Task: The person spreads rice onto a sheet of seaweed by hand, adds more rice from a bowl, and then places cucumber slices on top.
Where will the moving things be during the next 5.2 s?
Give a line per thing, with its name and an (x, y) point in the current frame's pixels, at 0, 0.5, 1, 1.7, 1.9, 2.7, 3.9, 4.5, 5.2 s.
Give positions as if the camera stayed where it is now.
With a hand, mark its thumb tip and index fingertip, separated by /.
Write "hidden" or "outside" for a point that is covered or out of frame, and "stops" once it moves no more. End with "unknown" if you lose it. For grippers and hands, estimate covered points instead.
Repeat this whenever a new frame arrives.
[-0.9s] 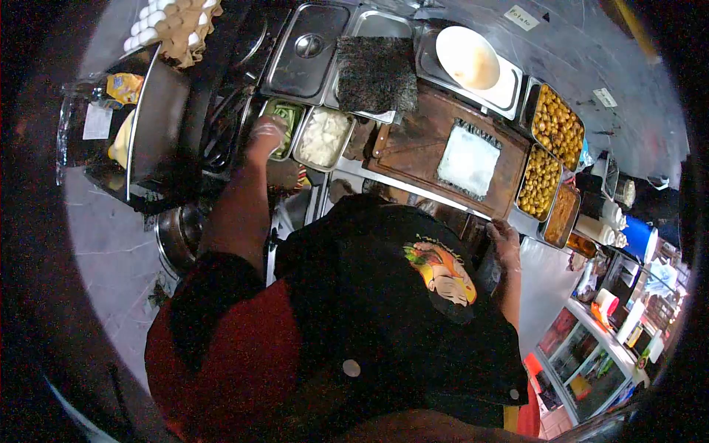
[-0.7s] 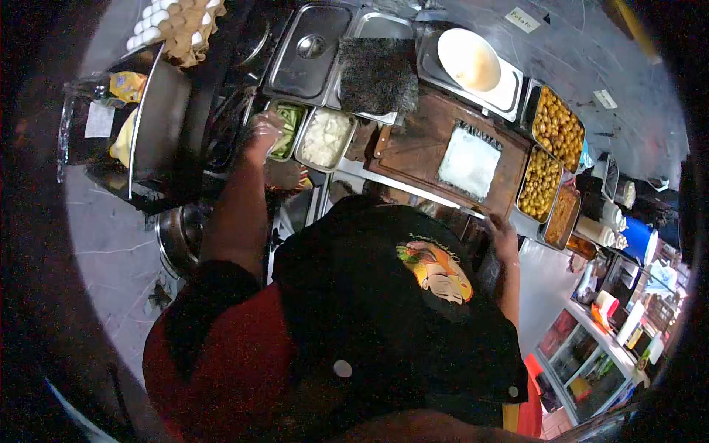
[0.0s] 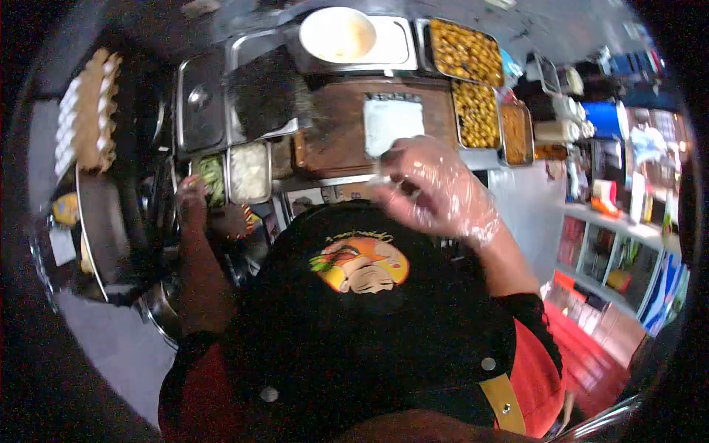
pale straight cucumber slice: hidden hidden hidden (398, 140) (414, 133) stops
curved green-edged cucumber slice: hidden hidden (217, 169) (387, 131) (382, 128) stops
light green cucumber slice: hidden hidden hidden (383, 136) (377, 135) hidden (358, 145) hidden hidden
left hand: (202, 175)/(199, 169) (202, 176)/(199, 172) (208, 173)/(206, 165) (380, 131)/(376, 127) (375, 128)/(369, 122) (368, 135)/(359, 126) (362, 151)/(359, 149) (227, 186)/(215, 177) (371, 135)/(367, 130)
right hand: (380, 192)/(385, 175) (372, 302)/(382, 287) (375, 167)/(381, 165) (408, 138)/(406, 140) (420, 132)/(416, 139) (417, 134)/(421, 136) (422, 134)/(424, 128) (421, 129)/(424, 126) (419, 135)/(419, 125)

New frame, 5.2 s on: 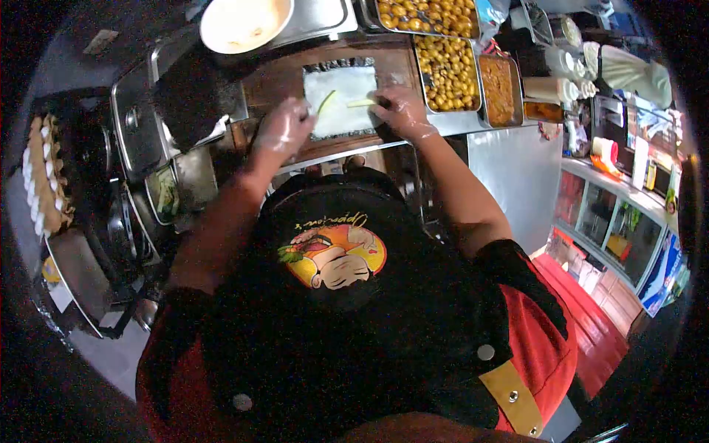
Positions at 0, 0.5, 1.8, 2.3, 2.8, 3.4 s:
left hand: (313, 115)/(310, 109) (326, 105)/(327, 101) (167, 184)/(164, 178) (168, 170)/(169, 163) (166, 171)/(167, 165) (161, 190)/(161, 188)
right hand: (373, 105)/(372, 93) (377, 102)/(377, 93) (383, 111)/(385, 104) (390, 130)/(396, 122) (359, 113)/(364, 101) (348, 107)/(341, 98)

